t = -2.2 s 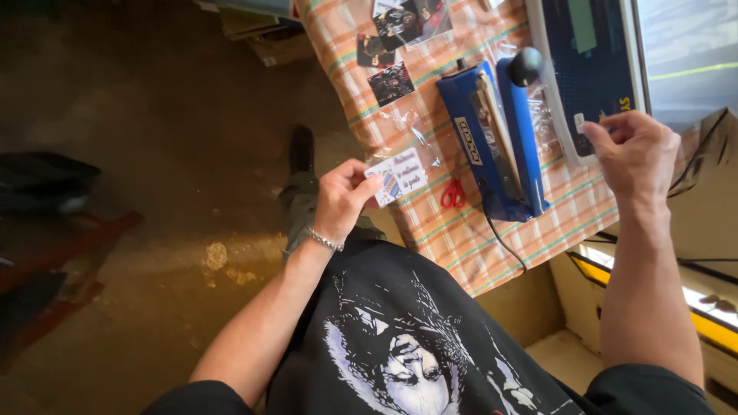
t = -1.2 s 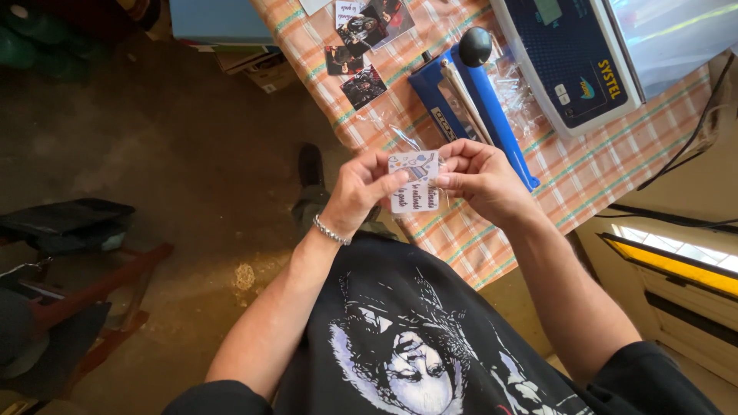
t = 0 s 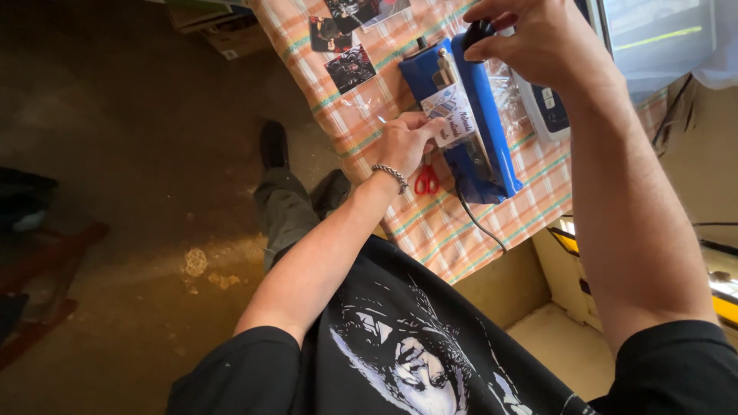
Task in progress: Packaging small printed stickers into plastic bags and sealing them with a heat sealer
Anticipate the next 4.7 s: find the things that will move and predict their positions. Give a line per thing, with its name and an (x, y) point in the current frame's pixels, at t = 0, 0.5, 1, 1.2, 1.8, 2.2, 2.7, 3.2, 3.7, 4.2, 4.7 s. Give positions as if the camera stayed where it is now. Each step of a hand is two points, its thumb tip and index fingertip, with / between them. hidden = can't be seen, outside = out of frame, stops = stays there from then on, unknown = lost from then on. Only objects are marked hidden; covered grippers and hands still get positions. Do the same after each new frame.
white lettered sticker in clear bag: (450, 115) (449, 118) (445, 118) (444, 118) (444, 120) (428, 142) (332, 177) (358, 164) (395, 122) (381, 21) outside
left hand: (444, 119)/(440, 126) (444, 122)/(440, 135) (443, 121)/(442, 132) (442, 122)/(442, 130) (442, 123)/(441, 131) (422, 153)/(426, 165) (330, 186)/(335, 201) (354, 172)/(354, 186) (392, 132)/(387, 142) (371, 7)/(359, 15) outside
right hand: (474, 57)/(467, 26) (461, 52)/(456, 30) (453, 54)/(452, 34) (452, 54)/(451, 33) (453, 54)/(451, 35) (454, 53)/(450, 36) (511, 43)/(498, 29) (489, 105)/(488, 102) (477, 177)/(477, 144) (393, 29)/(395, 28) outside

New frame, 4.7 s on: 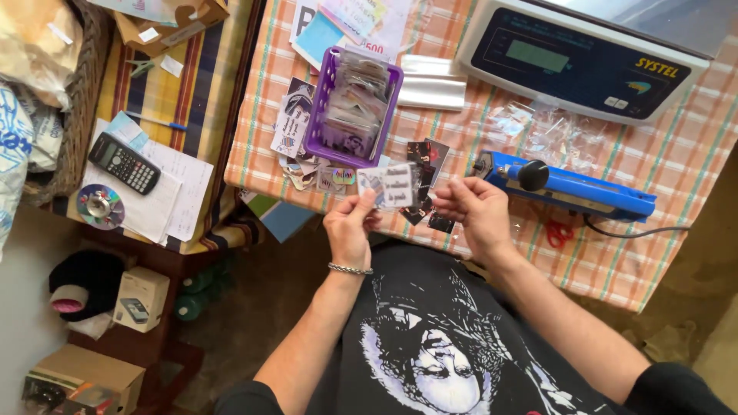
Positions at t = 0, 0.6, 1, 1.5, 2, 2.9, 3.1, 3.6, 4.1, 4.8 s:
white lettered sticker in clear bag: (386, 187) (412, 196) (268, 154) (244, 138) (288, 129) stops
clear plastic offcut: hidden hidden hidden hidden hidden (509, 223) (539, 209) (619, 212) hidden hidden
small clear plastic bag: hidden hidden hidden hidden hidden hidden hidden hidden (512, 121) (499, 104)
left hand: (373, 193)/(375, 203) (398, 198)/(395, 208) (269, 166)/(263, 172) (251, 153)/(248, 163) (387, 222)/(374, 217) (475, 232)/(474, 220) (471, 225)/(464, 221) (464, 213)/(465, 212) (489, 126)/(504, 114) (507, 108)/(499, 97)
right hand: (446, 184)/(442, 185) (428, 199)/(435, 188) (442, 218)/(444, 213) (468, 260)/(463, 252) (469, 267)/(467, 259) (507, 227)/(507, 225) (534, 224)/(523, 230) (597, 233)/(590, 225) (613, 132)/(633, 99) (515, 90)/(511, 78)

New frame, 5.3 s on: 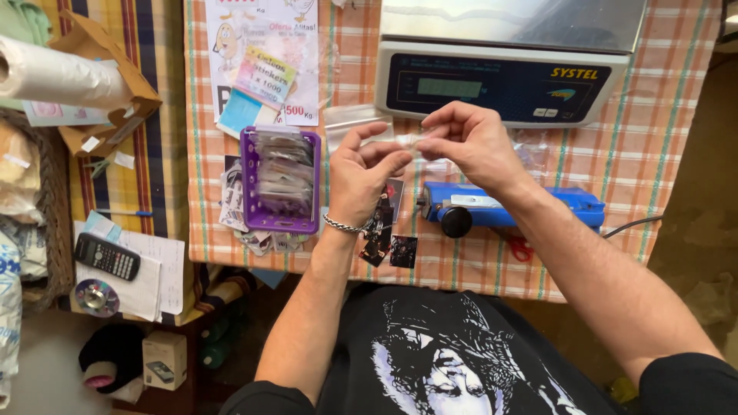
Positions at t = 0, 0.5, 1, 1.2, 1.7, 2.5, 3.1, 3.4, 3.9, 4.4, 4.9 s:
long black sticker with white back: (325, 230) (325, 230) (325, 230) (325, 230) (325, 230) (325, 230) (325, 230) (341, 228) (372, 225) (411, 251) (415, 273)
black guitarist photo sticker: (379, 221) (380, 221) (380, 220) (381, 220) (387, 182) stops
loose white lettered sticker: hidden hidden hidden hidden hidden (369, 212) (380, 239) stops
small clear plastic bag: (408, 142) (407, 145) (455, 135) (494, 175) (542, 247) (555, 257) (553, 240) (539, 243) (514, 330) (450, 311) (455, 330)
left hand: (408, 151)/(388, 128) (406, 157)/(377, 128) (392, 200)/(372, 184) (386, 227)/(362, 198) (385, 199)/(356, 180) (370, 225)/(360, 217) (339, 248)/(324, 249) (320, 253)/(321, 245) (365, 251)/(353, 243) (407, 266)/(403, 256) (387, 238)/(393, 244)
right hand: (420, 147)/(421, 122) (419, 153)/(422, 128) (464, 142)/(473, 125) (505, 172)/(518, 160) (558, 249)/(564, 233) (570, 260)/(583, 241) (574, 243)/(586, 223) (559, 245)/(570, 228) (501, 283)/(479, 258) (419, 268)/(424, 285) (425, 295)/(426, 302)

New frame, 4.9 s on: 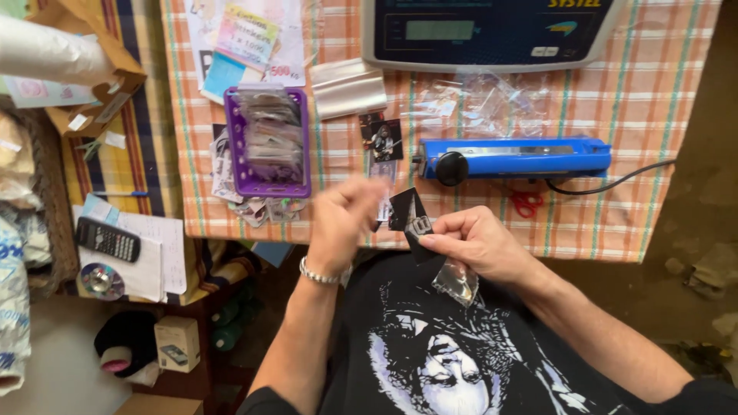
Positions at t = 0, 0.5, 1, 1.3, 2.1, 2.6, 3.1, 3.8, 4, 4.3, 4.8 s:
long black sticker with white back: (413, 224) (360, 181) hidden hidden (364, 178) stops
small clear plastic bag: (457, 280) (509, 279) hidden hidden hidden hidden hidden hidden hidden hidden hidden
bunch of clear plastic bags: hidden (512, 105) (512, 105) (512, 105) (526, 105) (528, 98) (535, 92) (558, 97) (599, 72) (594, 79) (554, 68)
small clear plastic bag: hidden hidden hidden hidden hidden hidden (461, 55) (439, 65) (445, 79) (463, 87) hidden
left hand: (380, 184)/(388, 192) (365, 168)/(355, 165) (393, 146)/(386, 124) (429, 106)/(424, 111) (398, 105)/(403, 78) (451, 91)/(438, 78) (450, 71)/(453, 71) (424, 73)/(407, 72) (432, 79)/(423, 60) (464, 98)/(458, 81) (553, 75)/(546, 33)
right hand: (424, 245)/(425, 252) (490, 227)/(483, 225) (609, 103)/(615, 91) (572, 104)/(564, 88) (526, 92)/(512, 84) (532, 79)/(524, 85) (549, 66)/(543, 73) (582, 69)/(566, 64) (615, 56)/(610, 45) (614, 65)/(609, 51) (554, 64)/(555, 26)

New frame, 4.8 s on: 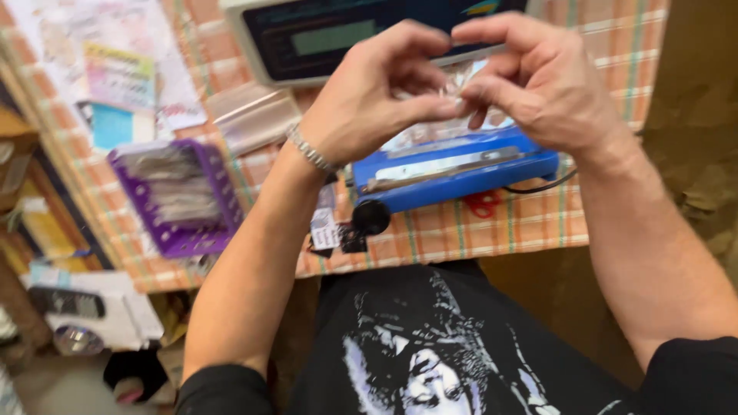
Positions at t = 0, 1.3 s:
left hand: (457, 110)/(442, 53) (351, 249)/(339, 245)
right hand: (463, 84)/(457, 34) (458, 283)/(443, 261)

